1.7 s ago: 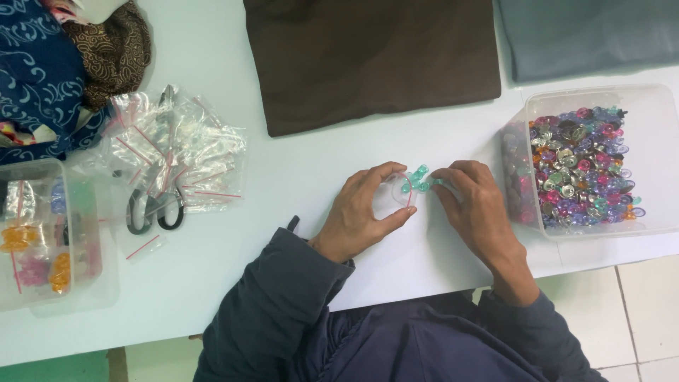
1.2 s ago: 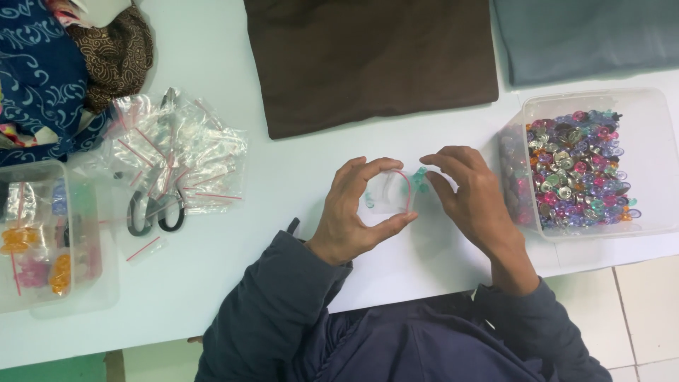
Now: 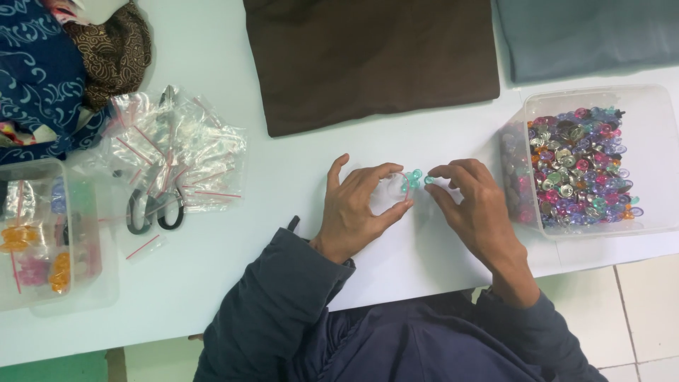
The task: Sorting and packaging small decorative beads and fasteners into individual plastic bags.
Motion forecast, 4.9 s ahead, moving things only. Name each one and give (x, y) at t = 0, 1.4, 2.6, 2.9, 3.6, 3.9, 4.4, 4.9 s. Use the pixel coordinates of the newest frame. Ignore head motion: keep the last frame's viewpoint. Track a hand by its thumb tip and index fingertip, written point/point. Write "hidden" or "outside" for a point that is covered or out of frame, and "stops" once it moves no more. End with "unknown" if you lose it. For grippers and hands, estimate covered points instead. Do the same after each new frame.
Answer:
small clear zip bag with red seal: (390, 189) (387, 190) (387, 190) (373, 178) (382, 185) (357, 167) (353, 167) (362, 178)
left hand: (411, 205)/(399, 168) (411, 208)/(389, 167) (410, 204)/(392, 161) (400, 197)/(369, 151) (407, 202)/(387, 155) (385, 180)/(352, 139) (384, 182)/(347, 139) (394, 191)/(358, 148)
right hand: (433, 187)/(433, 173) (412, 178)/(416, 173) (421, 178)/(421, 163) (418, 173)/(418, 160) (423, 171)/(415, 152) (404, 202)/(397, 166) (424, 208)/(414, 189) (386, 200)/(391, 171)

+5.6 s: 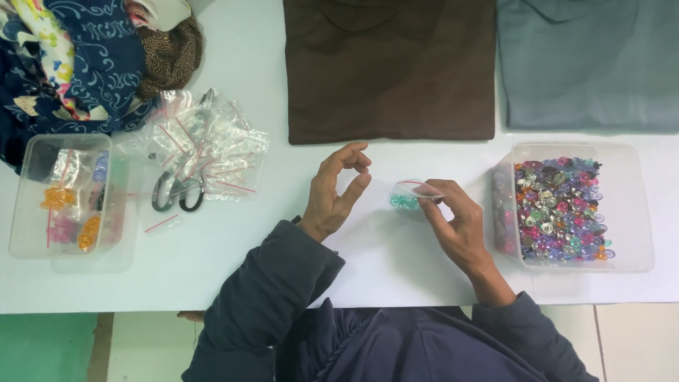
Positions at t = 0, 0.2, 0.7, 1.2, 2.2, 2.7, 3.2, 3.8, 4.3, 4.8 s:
small clear zip bag with red seal: (413, 195) (409, 201) (406, 201) (408, 201) (417, 202) (420, 206) (417, 207) (411, 206) (410, 209) (411, 213)
left hand: (367, 177)/(364, 145) (391, 205)/(385, 163) (400, 208)/(395, 210) (400, 212)/(391, 217) (402, 203)/(402, 203) (386, 204)/(401, 188) (405, 218)/(398, 212) (402, 214)/(395, 215) (406, 219)/(391, 222) (411, 225)/(403, 219)
right hand: (422, 198)/(418, 190) (415, 204)/(411, 197) (413, 206)/(413, 208) (407, 210)/(410, 215) (417, 209)/(418, 206) (423, 203)/(425, 202) (417, 205)/(416, 203) (410, 213)/(413, 215) stops

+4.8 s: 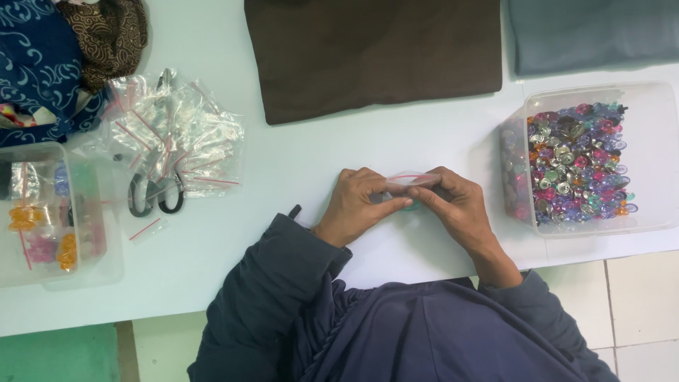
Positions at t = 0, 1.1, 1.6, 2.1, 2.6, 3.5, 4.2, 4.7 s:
small clear zip bag with red seal: (411, 188) (406, 193) (405, 192) (405, 191) (404, 194) (406, 186) (406, 174) (409, 180)
left hand: (412, 202)/(402, 196) (400, 185)/(399, 179) (396, 184)/(395, 181) (397, 186)/(395, 184) (403, 192)/(400, 187) (401, 186)/(396, 185) (405, 194)/(402, 185) (401, 188)/(400, 175)
right hand: (410, 190)/(410, 189) (431, 180)/(427, 175) (430, 178)/(427, 178) (428, 180)/(424, 179) (412, 193)/(411, 179) (390, 203)/(390, 196) (409, 192)/(410, 188) (414, 180)/(417, 175)

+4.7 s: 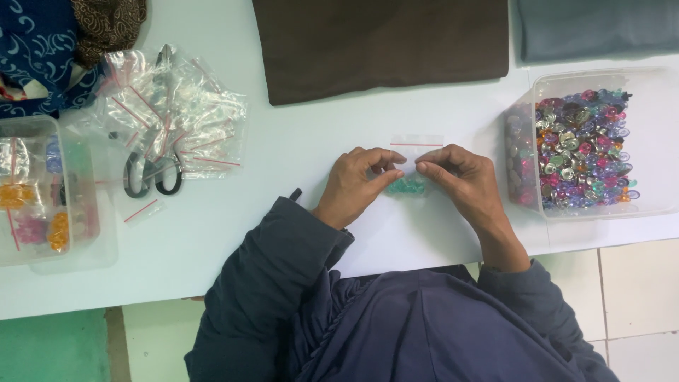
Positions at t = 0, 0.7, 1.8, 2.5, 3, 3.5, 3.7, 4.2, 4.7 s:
small clear zip bag with red seal: (413, 166) (396, 155) (43, 233) (31, 201) (34, 203) stops
left hand: (403, 175)/(402, 162) (384, 162)/(382, 136) outside outside outside (522, 196)/(527, 167) (535, 191)/(553, 150) (555, 143)/(560, 115) (535, 138)/(545, 111)
right hand: (416, 167)/(419, 162) (400, 152)/(404, 148) (62, 246)/(45, 217) (9, 205)/outside (79, 98)/(33, 63) (624, 132)/(637, 89) (649, 163)/(662, 120) (624, 146)/(612, 104) (674, 145)/(645, 101)

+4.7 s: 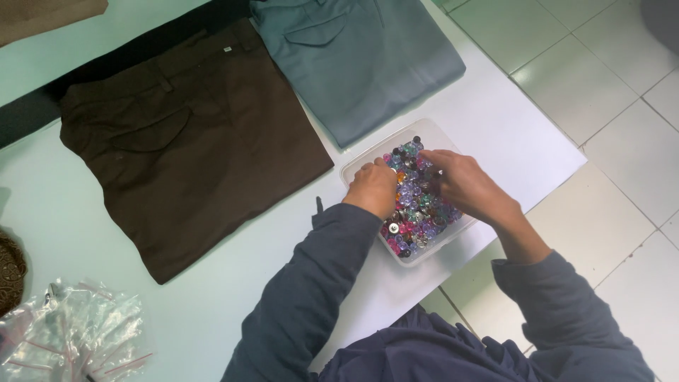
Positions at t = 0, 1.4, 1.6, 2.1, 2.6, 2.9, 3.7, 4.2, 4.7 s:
small black button: hidden hidden hidden (366, 210) (303, 273) stops
small black button: hidden hidden hidden hidden hidden hidden hidden (369, 216) (308, 275)
left hand: (381, 197)/(377, 175) (392, 190)/(393, 190) (390, 187)/(391, 188) (360, 224)/(352, 214) (299, 284)/(293, 273) (322, 260)/(321, 246) (399, 189)/(399, 185) (338, 233)/(361, 220) (294, 292)/(291, 277)
right hand: (444, 176)/(414, 154) (410, 190)/(408, 180) (409, 185)/(406, 180) (366, 220)/(358, 202) (307, 275)/(296, 270) (333, 277)/(325, 271) (414, 183)/(414, 177) (369, 224)/(370, 212) (311, 276)/(309, 270)

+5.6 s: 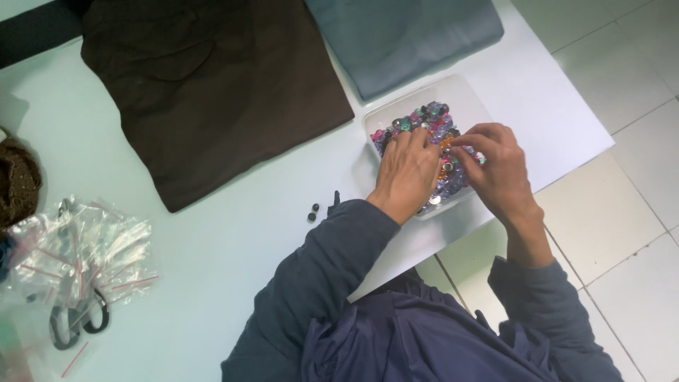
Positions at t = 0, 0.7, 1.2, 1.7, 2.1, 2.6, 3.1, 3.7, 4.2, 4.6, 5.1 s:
small black button: hidden hidden (374, 181) (315, 211) (315, 217) (315, 217) (315, 217) (315, 217) (315, 217) (315, 217) hidden
small black button: hidden hidden hidden hidden hidden hidden hidden (386, 177) (317, 212) stops
left hand: (436, 163)/(431, 160) (435, 152)/(433, 150) (367, 186)/(361, 180) (304, 216)/(302, 211) (310, 211)/(308, 201) (434, 176)/(429, 166) (407, 154)/(410, 149) (382, 176)/(389, 171) (308, 224)/(303, 197) (310, 220)/(304, 193) (416, 183)/(408, 180)
right hand: (453, 150)/(455, 145) (447, 150)/(448, 147) (377, 183)/(373, 177) (315, 207)/(310, 205) (323, 218)/(314, 211) (438, 164)/(441, 158) (436, 160)/(439, 157) (388, 186)/(388, 171) (323, 214)/(315, 209) (324, 216)/(317, 206) (434, 178)/(432, 169)

